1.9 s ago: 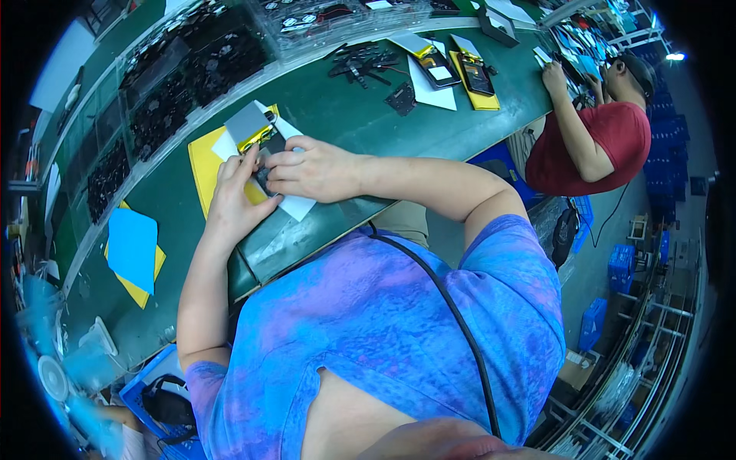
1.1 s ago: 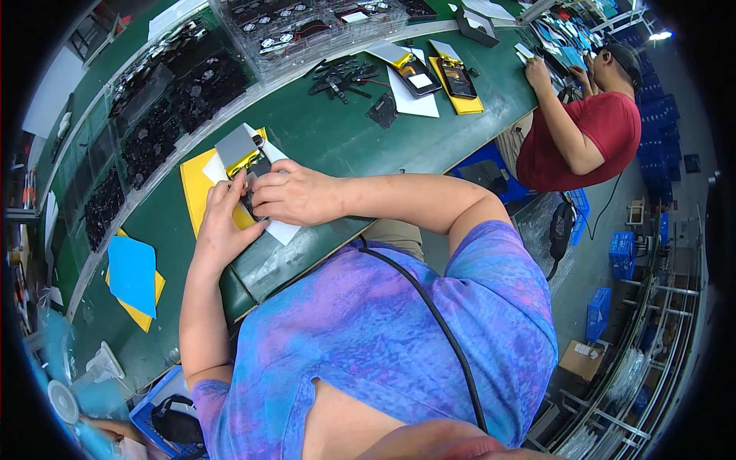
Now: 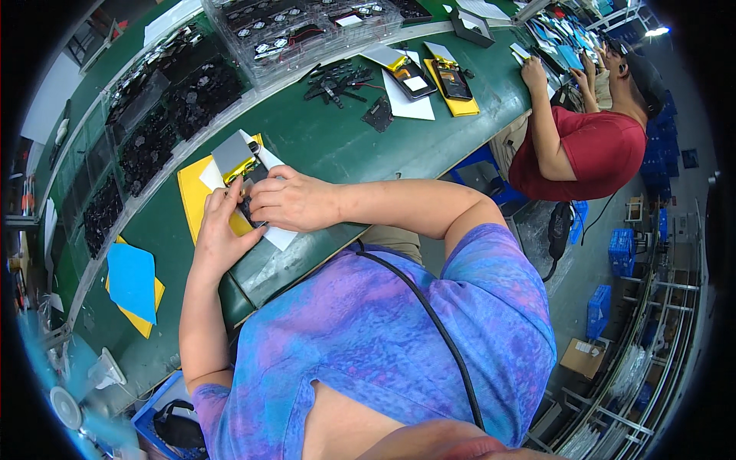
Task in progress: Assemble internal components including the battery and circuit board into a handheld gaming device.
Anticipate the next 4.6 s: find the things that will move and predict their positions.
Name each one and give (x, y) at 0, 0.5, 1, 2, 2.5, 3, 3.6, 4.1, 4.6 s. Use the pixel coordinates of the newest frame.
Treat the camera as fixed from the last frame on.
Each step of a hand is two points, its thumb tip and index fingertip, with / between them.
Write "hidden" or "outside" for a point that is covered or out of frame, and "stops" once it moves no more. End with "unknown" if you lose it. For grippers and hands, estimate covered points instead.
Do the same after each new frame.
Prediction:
left hand: (259, 231)/(242, 176) (259, 230)/(242, 176) (258, 231)/(243, 176) (258, 229)/(248, 180) (262, 228)/(247, 179) (263, 229)/(247, 178) (267, 228)/(248, 178) (256, 230)/(250, 183) (257, 243)/(246, 202)
right hand: (271, 223)/(260, 219) (270, 222)/(261, 219) (270, 223)/(261, 219) (274, 229)/(261, 220) (348, 127)/(350, 125) (362, 83)/(361, 76) (394, 46)/(402, 47) (375, 93)/(377, 82) (378, 86)/(379, 85)

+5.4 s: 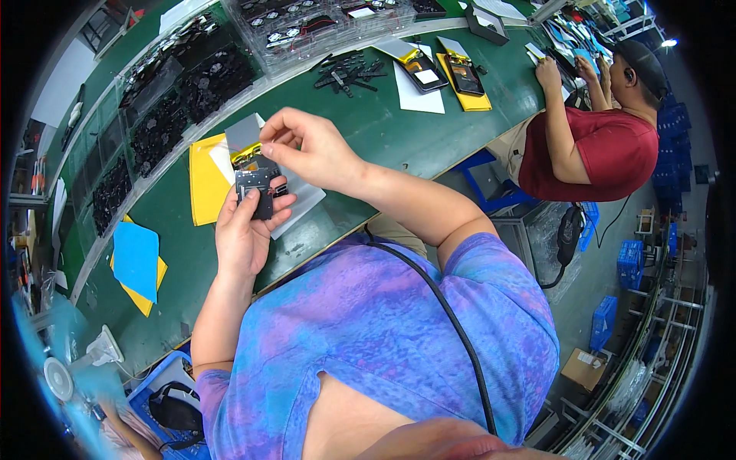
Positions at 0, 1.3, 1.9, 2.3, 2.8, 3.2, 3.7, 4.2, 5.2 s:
black circuit board with wires: (254, 193) (251, 189) (250, 191) (263, 177) (261, 178) (264, 178) (264, 179) (275, 166) (270, 182)
left hand: (252, 189)/(261, 173) (227, 186)/(258, 171) (226, 188)/(256, 170) (228, 177)/(265, 160) (235, 182)/(262, 164) (249, 184)/(264, 168) (272, 184)/(265, 171) (253, 179)/(253, 162) (279, 198)/(253, 155)
right hand: (264, 151)/(264, 141) (268, 175)/(265, 165) (267, 174)/(263, 165) (285, 153)/(277, 149) (278, 167)/(270, 154) (282, 168)/(274, 153) (276, 189)/(266, 184) (288, 164)/(290, 155) (279, 187)/(279, 184)

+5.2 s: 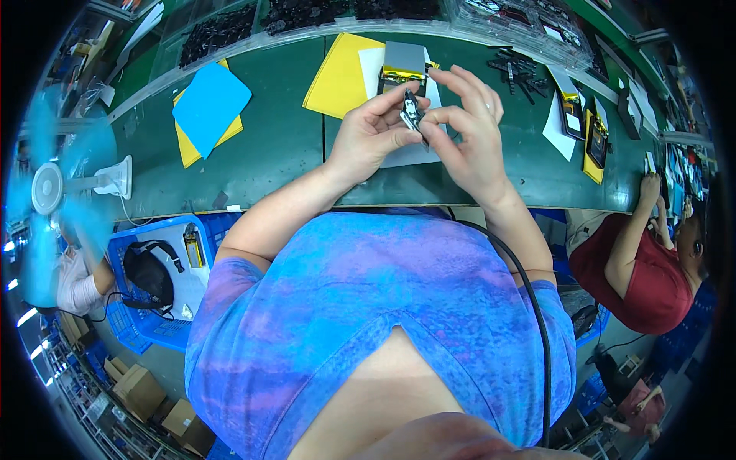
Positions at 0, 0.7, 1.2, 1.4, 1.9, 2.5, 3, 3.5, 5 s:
black handheld console shell with attached silver battery: (401, 87) (401, 87) (401, 87) (401, 87) (382, 105) (371, 115) (381, 120) stops
black circuit board with wires: (413, 115) (418, 135) (397, 101) (380, 106) (315, 96) (330, 97) (343, 91) (346, 94) (349, 93)
left hand: (418, 134)/(413, 82) (417, 122)/(437, 125) (400, 116)/(394, 84) (390, 109)/(378, 86) (324, 87)/(314, 80) (330, 88)/(328, 81) (348, 86)/(344, 79) (352, 89)/(348, 80) (352, 92)/(353, 83)
right hand: (427, 126)/(429, 124) (438, 123)/(432, 97) (418, 117)/(420, 111) (401, 126)/(406, 115) (410, 133)/(405, 124) (376, 95)/(372, 89) (368, 91)/(371, 87) stops

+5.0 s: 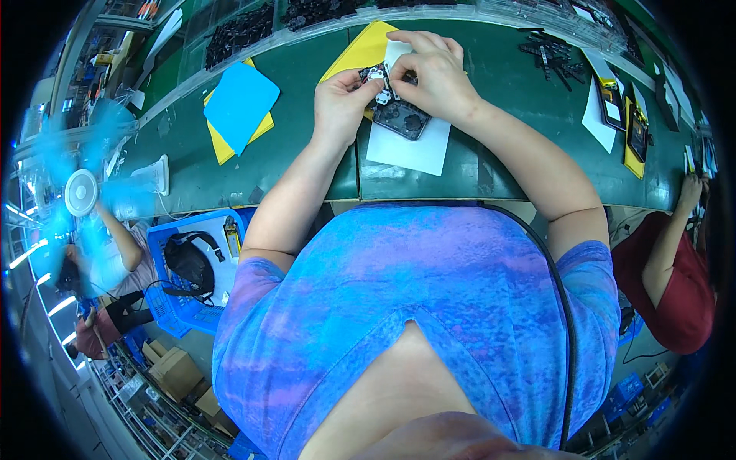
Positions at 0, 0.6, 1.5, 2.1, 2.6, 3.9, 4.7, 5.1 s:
black handheld console shell with attached silver battery: (404, 112) (404, 112) (404, 112) (404, 112) (413, 114) (426, 116) stops
black circuit board with wires: (378, 84) (380, 83) (394, 90) (410, 114) (411, 118) (429, 129) (432, 130) (436, 132)
left hand: (382, 82)/(382, 74) (386, 86)/(384, 75) (402, 96)/(381, 52) (402, 135)/(403, 75) (396, 130)/(406, 75) (405, 150)/(410, 102) (415, 153)/(430, 122) (411, 153)/(425, 129)
right hand: (400, 80)/(404, 80) (401, 82)/(403, 76) (388, 87)/(407, 83) (427, 91)/(430, 90) (431, 135)/(425, 99) (454, 142)/(443, 110) (454, 143)/(443, 111) (460, 128)/(455, 113)

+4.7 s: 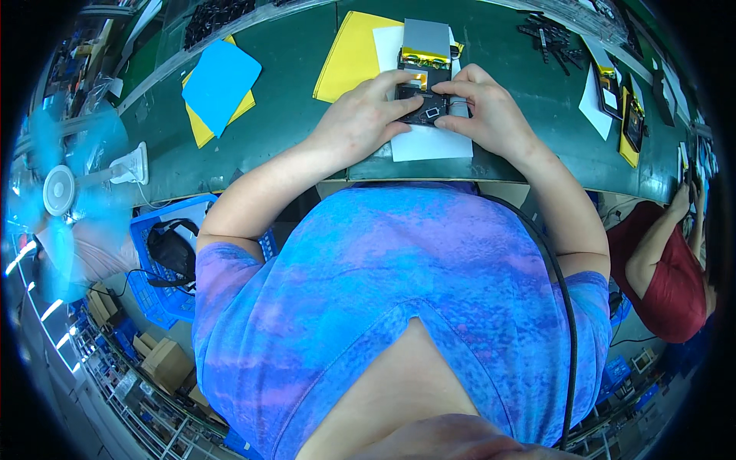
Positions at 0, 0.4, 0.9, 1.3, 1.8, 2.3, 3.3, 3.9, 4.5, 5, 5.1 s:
black handheld console shell with attached silver battery: (423, 91) (426, 92) (426, 92) (426, 92) (426, 92) (426, 92) (425, 80) (420, 85) (640, 97) (639, 119) (641, 109)
white protective sheet: (430, 137) (430, 137) (430, 137) (430, 137) (430, 137) (430, 137) (430, 137) (440, 132) (625, 106) (633, 124) (639, 111)
black circuit board with wires: (423, 107) (428, 109) (428, 111) (431, 112) (433, 111) (434, 109) (432, 96) (426, 100) (645, 111) hidden hidden
left hand: (405, 131)/(422, 99) (401, 130)/(416, 106) (404, 132)/(419, 111) (412, 133)/(423, 119) (417, 135)/(422, 127) (414, 133)/(421, 127) (417, 122)/(410, 114) (414, 126)/(407, 120) (415, 127)/(428, 91) (280, 113)/(251, 94) (210, 158)/(186, 154)
right hand: (446, 121)/(436, 87) (453, 106)/(449, 91) (449, 97)/(451, 92) (452, 133)/(450, 114) (456, 125)/(454, 121) (460, 136)/(450, 123) (468, 101)/(471, 89) (429, 98)/(439, 70) (640, 111)/(657, 98) (641, 124)/(651, 118) (656, 125)/(673, 128)

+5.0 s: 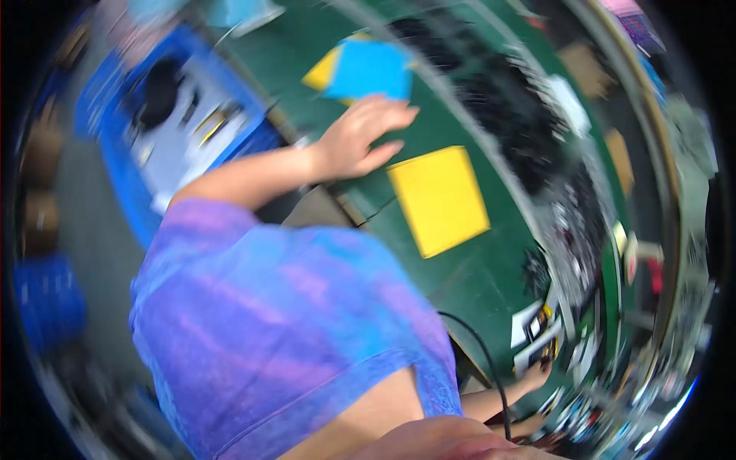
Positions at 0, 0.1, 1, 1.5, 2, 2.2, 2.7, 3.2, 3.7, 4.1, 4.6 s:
black console shell with white buttons and yellow-edged battery: (214, 124) (214, 124) (222, 128) (218, 127) (289, 109) (417, 201) (447, 230) (449, 238) (451, 229) (445, 232) (443, 231)
white protective sheet: hidden (211, 142) (228, 144) (225, 141) (266, 155) (372, 230) (417, 254) stops
small black plastic strip: hidden hidden hidden hidden hidden hidden hidden hidden hidden (537, 249) (494, 242)
left hand: (392, 146)/(406, 121) (318, 98)/(319, 75) (226, 137)/(209, 126) (216, 126)/(208, 122) (284, 103)/(304, 54) (415, 187)/(442, 156) (424, 247)/(454, 212) (431, 249)/(459, 216) (420, 241)/(435, 224) (412, 242)/(426, 226) (415, 245)/(435, 230)
right hand: (539, 358)/(550, 359) (551, 364)/(564, 373) (564, 299)/(576, 295) (557, 284)/(563, 280) (465, 247)/(480, 227) (434, 243)/(470, 203) (447, 245)/(469, 229) (451, 247)/(461, 235) (490, 218)/(500, 207) (526, 255)/(527, 255) (488, 247)/(496, 238)

